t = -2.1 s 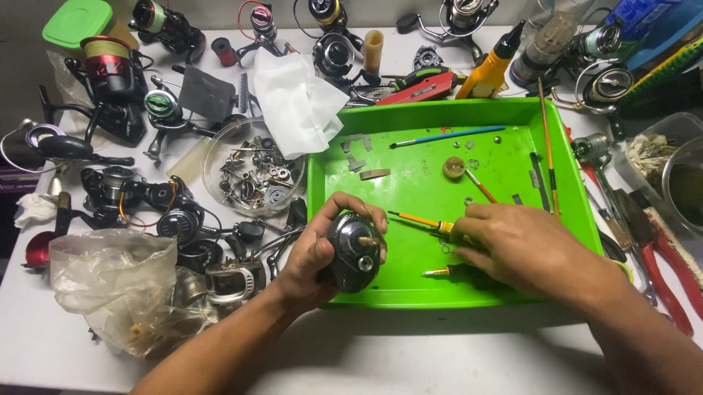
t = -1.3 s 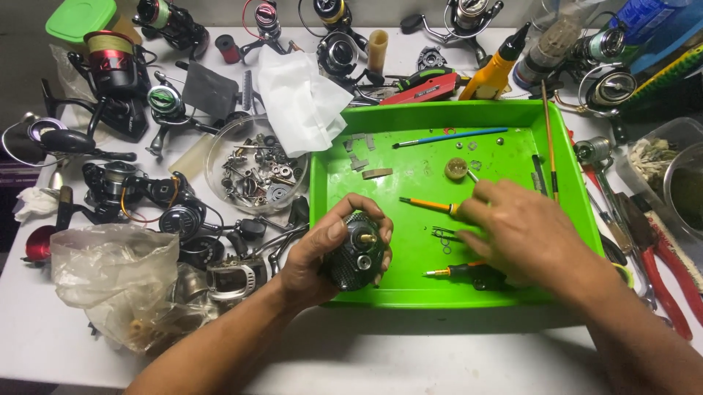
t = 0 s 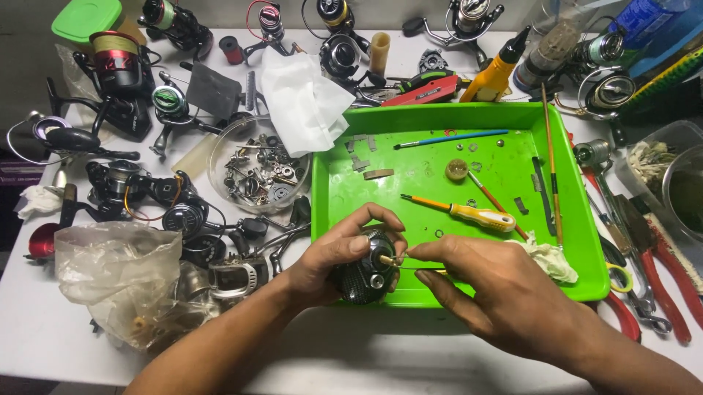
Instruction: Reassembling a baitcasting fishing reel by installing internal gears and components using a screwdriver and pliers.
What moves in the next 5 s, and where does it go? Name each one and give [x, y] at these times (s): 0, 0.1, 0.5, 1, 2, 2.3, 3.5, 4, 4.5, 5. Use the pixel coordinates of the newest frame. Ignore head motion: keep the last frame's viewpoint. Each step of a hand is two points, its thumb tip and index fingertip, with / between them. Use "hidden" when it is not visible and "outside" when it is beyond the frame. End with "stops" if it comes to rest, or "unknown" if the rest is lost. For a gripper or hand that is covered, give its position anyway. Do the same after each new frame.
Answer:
black baitcasting reel body: [368, 267] [371, 269] [368, 265] [419, 338] [388, 256] [385, 258] [373, 296] [379, 308] [387, 309] [401, 329]
black tweezers: [426, 269] [427, 269] [464, 260] [492, 215] [441, 236] [440, 235] [456, 236] stops
left hand: [363, 244]/[396, 229] [371, 247]/[397, 230] [366, 246]/[394, 234] [415, 351]/[458, 343] [375, 216]/[408, 225] [362, 213]/[410, 234] [358, 256]/[407, 276] [361, 279]/[409, 292] [374, 289]/[419, 292] [387, 333]/[442, 329]
right hand: [422, 284]/[412, 256] [423, 283]/[414, 260] [460, 277]/[449, 246] [502, 228]/[491, 210] [440, 248]/[451, 238] [445, 247]/[456, 238] [458, 247]/[471, 231] stops

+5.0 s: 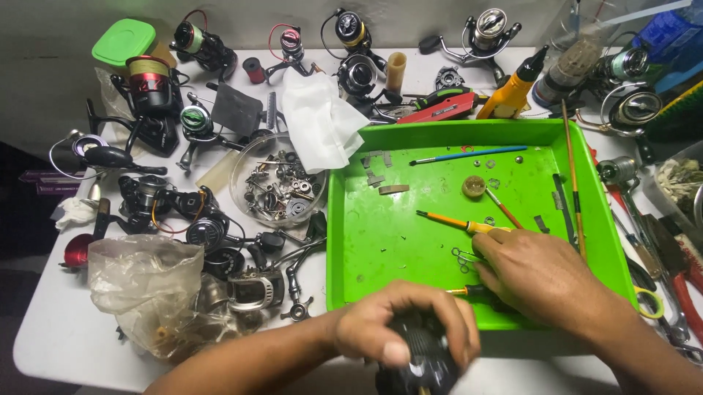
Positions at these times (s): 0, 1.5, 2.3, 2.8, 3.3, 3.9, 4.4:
black baitcasting reel body: [417, 357] [388, 276] [396, 276] [394, 279] [398, 282] [375, 248] [369, 238]
black tweezers: [471, 256] [474, 262] [489, 266] stops
small red-handled needle-nose pliers: hidden hidden [639, 335] [662, 340] [600, 309] [507, 261] [491, 231]
left hand: [403, 361]/[460, 358] [375, 253]/[412, 252] [380, 253]/[415, 251] [380, 256]/[414, 253] [385, 268]/[422, 254] [384, 233]/[401, 220] [372, 217]/[388, 206]
right hand: [478, 269]/[490, 256] [485, 267]/[500, 264] [653, 334]/[675, 335] [655, 383]/[698, 365] unknown

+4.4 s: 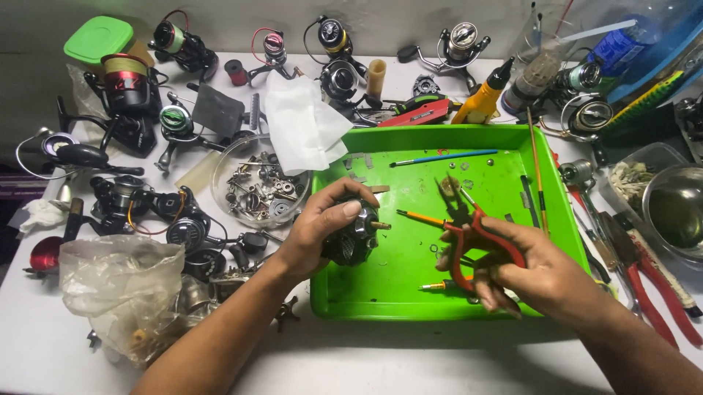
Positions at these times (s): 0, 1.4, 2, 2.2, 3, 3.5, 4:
black baitcasting reel body: [354, 233] [355, 234] [354, 231] [353, 231] [350, 229] [364, 265] [363, 260]
small red-handled needle-nose pliers: [467, 225] [433, 232] [430, 231] [426, 231] [450, 232] [467, 238] [502, 232]
left hand: [357, 212]/[372, 202] [359, 220]/[370, 207] [359, 218]/[367, 205] [360, 217]/[368, 205] [353, 215]/[363, 201] [366, 246]/[414, 206] [362, 239]/[399, 221]
right hand: [491, 278]/[446, 238] [446, 264]/[448, 217] [434, 247]/[447, 214] [430, 242]/[457, 224] [467, 230]/[495, 236] [513, 252]/[477, 233] [539, 253]/[503, 222]

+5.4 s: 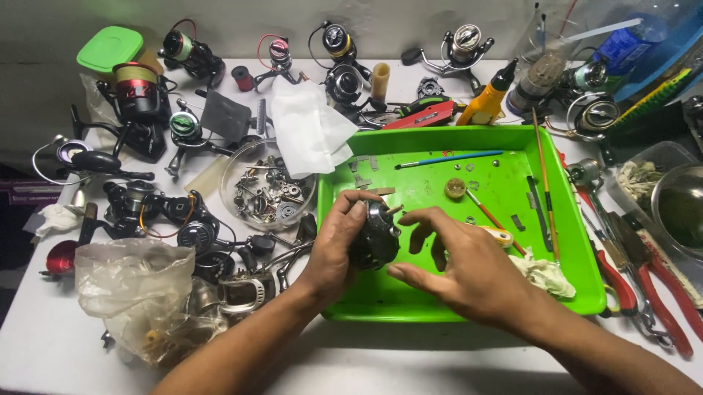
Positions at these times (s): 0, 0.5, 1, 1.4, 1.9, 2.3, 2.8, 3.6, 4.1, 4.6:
black baitcasting reel body: [373, 235] [376, 227] [379, 243] [384, 235] [395, 226] [412, 229] [395, 221] [362, 205] [386, 225] [392, 232]
left hand: [362, 208]/[375, 204] [353, 207]/[371, 196] [364, 241]/[373, 210] [371, 251]/[379, 202] [412, 261]/[388, 197] [416, 262]/[401, 194] [397, 248]/[383, 178] [372, 233]/[352, 161] [398, 268]/[383, 185] [405, 272]/[395, 201]
right hand: [394, 273]/[403, 228] [391, 266]/[412, 220] [396, 280]/[418, 244] [404, 272]/[425, 238] [417, 239]/[425, 200] [436, 219]/[424, 190] [432, 217]/[422, 191] [398, 242]/[402, 235] [417, 212]/[413, 210] [413, 216]/[411, 215]

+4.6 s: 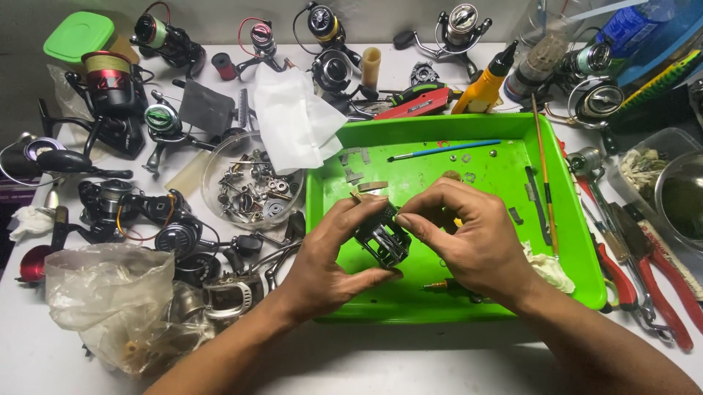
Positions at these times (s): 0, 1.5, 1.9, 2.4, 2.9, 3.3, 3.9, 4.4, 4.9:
black baitcasting reel body: [381, 234] [367, 218] [365, 212] [367, 213] [367, 214] [367, 213] [365, 213] [363, 214] [366, 219]
yellow screwdriver with orange shaft: [458, 224] [455, 222] [469, 193] [449, 219] [447, 221] [451, 219] [445, 224] [442, 226] [448, 232]
left hand: [396, 275]/[383, 200] [367, 248]/[359, 171] [375, 245]/[353, 170] [381, 250]/[356, 175] [381, 251]/[356, 175] [381, 250]/[356, 176] [382, 249]/[354, 175] [385, 250]/[351, 177] [389, 254]/[357, 181]
right hand: [403, 216]/[401, 215] [466, 247]/[473, 221] [478, 223]/[483, 194] [462, 237]/[457, 214] [460, 238]/[455, 217] [464, 237]/[461, 215] [456, 247]/[454, 220] [448, 244]/[455, 224] [446, 249]/[447, 227]

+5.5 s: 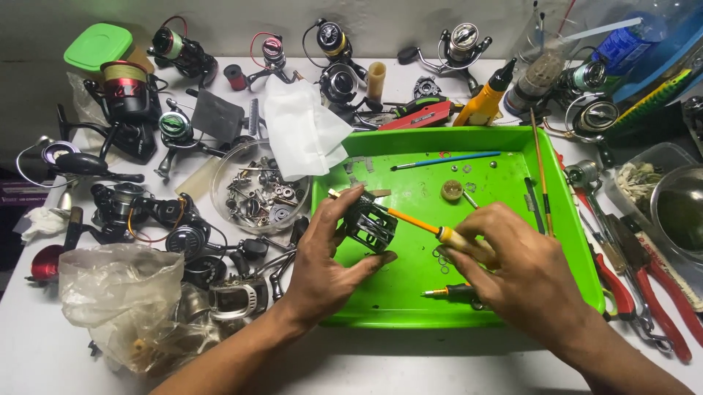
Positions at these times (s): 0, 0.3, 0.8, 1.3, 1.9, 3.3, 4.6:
yellow screwdriver with orange shaft: [449, 236] [447, 239] [445, 236] [444, 234] [443, 239] [440, 247] [442, 246]
right hand: [449, 254]/[461, 235] [436, 265]/[451, 226] [443, 258]/[455, 236] [440, 251]/[450, 236] [438, 255]/[440, 236] [436, 251]/[435, 261] [433, 263]/[436, 242]

